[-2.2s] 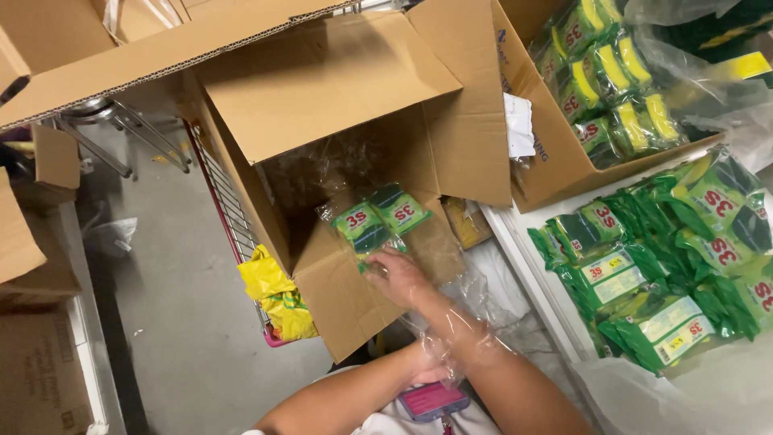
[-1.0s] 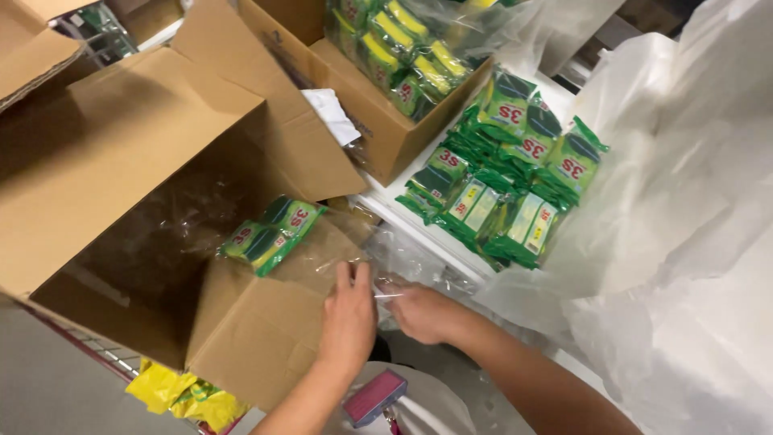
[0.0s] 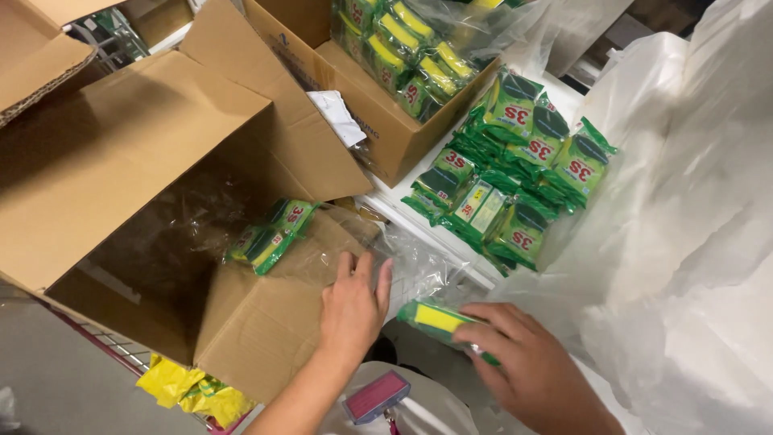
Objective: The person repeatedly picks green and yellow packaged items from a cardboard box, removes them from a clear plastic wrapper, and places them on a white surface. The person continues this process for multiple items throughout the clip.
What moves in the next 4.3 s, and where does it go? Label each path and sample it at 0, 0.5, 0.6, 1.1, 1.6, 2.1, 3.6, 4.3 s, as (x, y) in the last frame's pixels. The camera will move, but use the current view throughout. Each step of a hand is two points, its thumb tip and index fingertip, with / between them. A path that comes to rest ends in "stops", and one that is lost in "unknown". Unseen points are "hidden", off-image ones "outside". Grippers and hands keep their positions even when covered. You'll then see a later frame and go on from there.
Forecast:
clear plastic bag of sponge packs: (324, 251) (326, 249) (328, 252) (326, 253) (323, 244) (334, 246) (321, 234) (296, 237)
green and yellow sponge pack: (444, 326) (347, 242) (344, 239) (326, 230) (314, 210) (314, 217) hidden hidden
green and yellow sponge pack: (478, 207) (478, 207) (478, 207) (478, 207) (478, 207) (478, 207) (471, 311) (392, 263)
left hand: (390, 267)/(373, 262) (406, 308)/(399, 286) (415, 324)/(408, 302) (415, 349)/(407, 319) (415, 358)/(408, 325) (411, 335)/(409, 302) (400, 273)/(393, 265) (363, 277)/(359, 266)
right hand: (477, 351)/(463, 325) (361, 259)/(369, 237) (346, 241)/(343, 234) (322, 227)/(329, 247) (318, 228)/(326, 215) (371, 280)/(351, 251) (495, 335)/(478, 296) (416, 289)/(398, 247)

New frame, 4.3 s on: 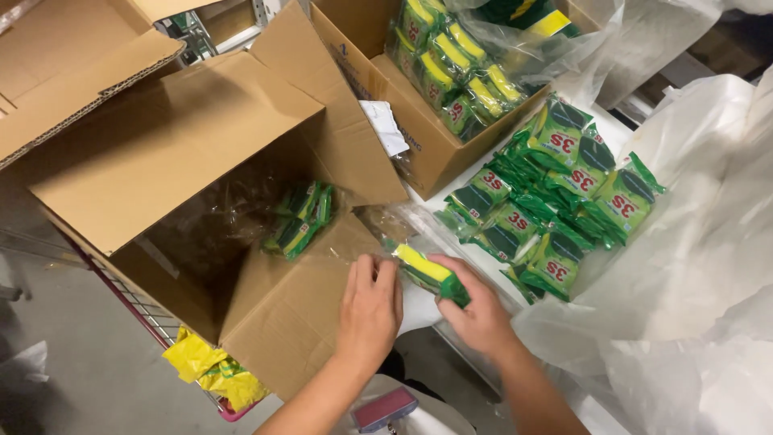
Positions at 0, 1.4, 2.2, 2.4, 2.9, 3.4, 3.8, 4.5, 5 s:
clear plastic bag of sponge packs: (338, 236) (325, 298) (356, 298) (361, 305) (369, 291) (375, 285) (377, 281) (376, 277) (368, 275)
green and yellow sponge pack: (425, 273) (304, 302) (323, 301) (328, 306) (341, 296) (348, 282) (348, 275) (346, 265) hidden
left hand: (396, 282)/(394, 271) (244, 243)/(242, 251) (309, 271)/(297, 236) (317, 281)/(307, 238) (325, 294)/(317, 234) (337, 286)/(319, 239) (335, 268)/(316, 226) (339, 266)/(321, 254) (396, 318)/(379, 300)
right hand: (445, 303)/(432, 259) (334, 321)/(323, 292) (341, 328)/(343, 291) (348, 315)/(345, 300) (379, 282)/(370, 250) (368, 287)/(387, 232) (375, 276)/(386, 252) (360, 308)/(364, 287) (343, 289)/(339, 254)

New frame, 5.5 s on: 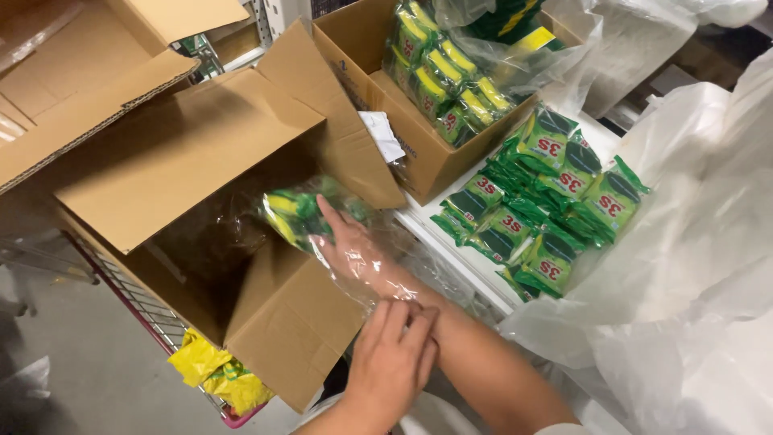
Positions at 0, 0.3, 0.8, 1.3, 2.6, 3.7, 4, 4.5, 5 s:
clear plastic bag of sponge packs: (341, 242) (330, 240) (339, 249) (329, 242) (335, 247) (348, 246) (339, 246) (326, 245) (318, 253)
green and yellow sponge pack: (472, 199) (472, 199) (472, 199) (474, 197) (346, 238) (358, 236) (348, 237) (338, 232) (333, 240)
green and yellow sponge pack: hidden hidden hidden hidden (465, 215) (465, 215) (464, 214) (484, 260) (344, 273)
left hand: (430, 347)/(433, 312) (351, 277)/(359, 251) (364, 277)/(361, 259) (384, 280)/(381, 269) (408, 326)/(409, 304) (396, 288)/(395, 272) (380, 297)/(383, 271) (365, 276)/(363, 261) (376, 291)/(380, 267)
right hand: (316, 238)/(324, 195) (344, 256)/(340, 251) (437, 243)/(436, 244) (448, 215)/(467, 209) (358, 268)/(349, 243) (478, 234)/(472, 240) (447, 252)/(443, 214) (488, 276)/(495, 237) (379, 304)/(362, 270)

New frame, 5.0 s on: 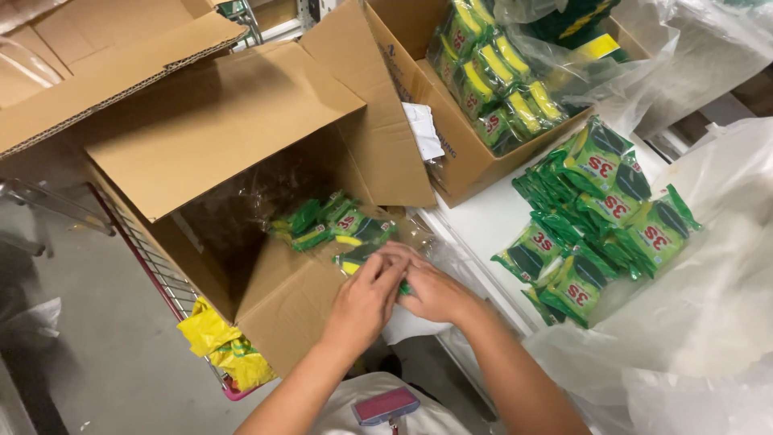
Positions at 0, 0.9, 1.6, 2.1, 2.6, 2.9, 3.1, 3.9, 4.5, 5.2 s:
clear plastic bag of sponge packs: (344, 238) (345, 240) (370, 241) (360, 240) (370, 245) (367, 247) (363, 247) (345, 242) (346, 245) (329, 240)
green and yellow sponge pack: (361, 227) (361, 228) (389, 225) (369, 221) (372, 219) (366, 222) (366, 221) (356, 220) (354, 224) hidden
green and yellow sponge pack: (365, 261) (331, 255) (356, 248) (334, 243) (340, 243) (336, 246) (336, 245) (327, 247) (323, 249) (316, 251)
green and yellow sponge pack: (531, 251) (531, 251) (531, 251) (531, 251) (531, 251) (535, 247) (533, 241) (412, 294) (405, 265) (357, 240)
left hand: (398, 284)/(406, 261) (402, 310)/(411, 284) (421, 284)/(422, 266) (361, 247)/(354, 219) (409, 275)/(401, 249) (395, 276)/(394, 266) (396, 278)/(398, 260) (404, 285)/(401, 263) (402, 269)/(392, 272) (408, 282)/(397, 284)
right hand: (397, 296)/(384, 260) (355, 281)/(341, 263) (428, 293)/(425, 286) (430, 284)/(429, 280) (450, 341)/(446, 334) (508, 258)/(534, 242) (490, 251)/(526, 237) (417, 313)/(413, 279) (408, 309)/(404, 273) (351, 264)/(362, 233)

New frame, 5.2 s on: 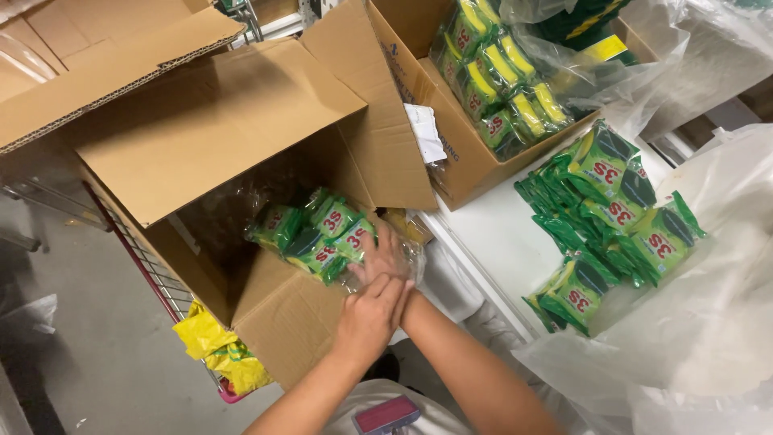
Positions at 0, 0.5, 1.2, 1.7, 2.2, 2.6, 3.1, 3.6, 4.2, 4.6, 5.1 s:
clear plastic bag of sponge packs: (330, 242) (347, 246) (358, 245) (372, 246) (374, 248) (372, 250) (370, 246) (363, 250) (334, 255) (344, 249) (338, 250)
green and yellow sponge pack: (316, 254) (338, 265) (350, 262) (359, 259) (359, 259) (359, 259) (357, 258) (351, 260) hidden hidden hidden
green and yellow sponge pack: (358, 242) (375, 244) (388, 247) hidden hidden hidden hidden hidden hidden hidden hidden
green and yellow sponge pack: (577, 292) (577, 292) (577, 292) (577, 292) (576, 280) (570, 277) (568, 280) (463, 335) (357, 287) (362, 275) (359, 265)
left hand: (409, 287)/(398, 289) (446, 314)/(433, 317) (443, 305)/(428, 309) (443, 287)/(428, 297) (437, 308)/(433, 297) (435, 308)/(432, 294) (430, 313)/(429, 290) (430, 312)/(433, 288) (419, 328)/(432, 298) (419, 333)/(428, 305) (398, 327)/(406, 302)
right hand: (351, 266)/(363, 235) (383, 282)/(390, 252) (391, 299)/(387, 257) (548, 285)/(547, 280) (548, 293)/(586, 276) (546, 298)/(583, 265) (536, 289)/(554, 284) (473, 379)/(468, 324) (365, 317)/(346, 274) (370, 297)/(356, 260) (369, 281)/(357, 247)

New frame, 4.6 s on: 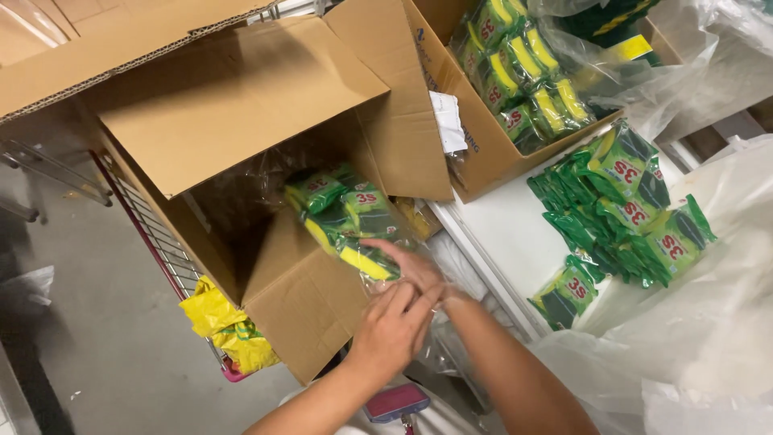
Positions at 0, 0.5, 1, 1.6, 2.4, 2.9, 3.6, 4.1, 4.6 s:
clear plastic bag of sponge packs: (354, 230) (347, 230) (346, 234) (335, 247) (336, 241) (363, 238) (359, 235) (352, 237) (345, 236)
green and yellow sponge pack: (368, 257) (364, 248) (354, 244) (342, 254) (325, 230) (376, 232) (364, 226) (351, 227) (349, 229)
green and yellow sponge pack: (566, 294) (566, 294) (566, 294) (566, 294) (566, 294) (566, 294) (546, 274) (382, 267) (391, 248)
left hand: (427, 315)/(439, 288) (406, 309)/(416, 284) (405, 328)/(416, 310) (414, 329)/(424, 306) (401, 299)/(411, 286) (415, 290)/(421, 244) (415, 310)/(423, 258) (403, 323)/(427, 267) (395, 329)/(423, 270)
right hand: (375, 279)/(362, 242) (374, 263)/(363, 230) (363, 270)/(364, 227) (375, 284)/(368, 265) (419, 321)/(408, 301) (510, 325)/(509, 319) (533, 321)/(559, 281) (401, 321)/(397, 281) (404, 287)/(397, 245)

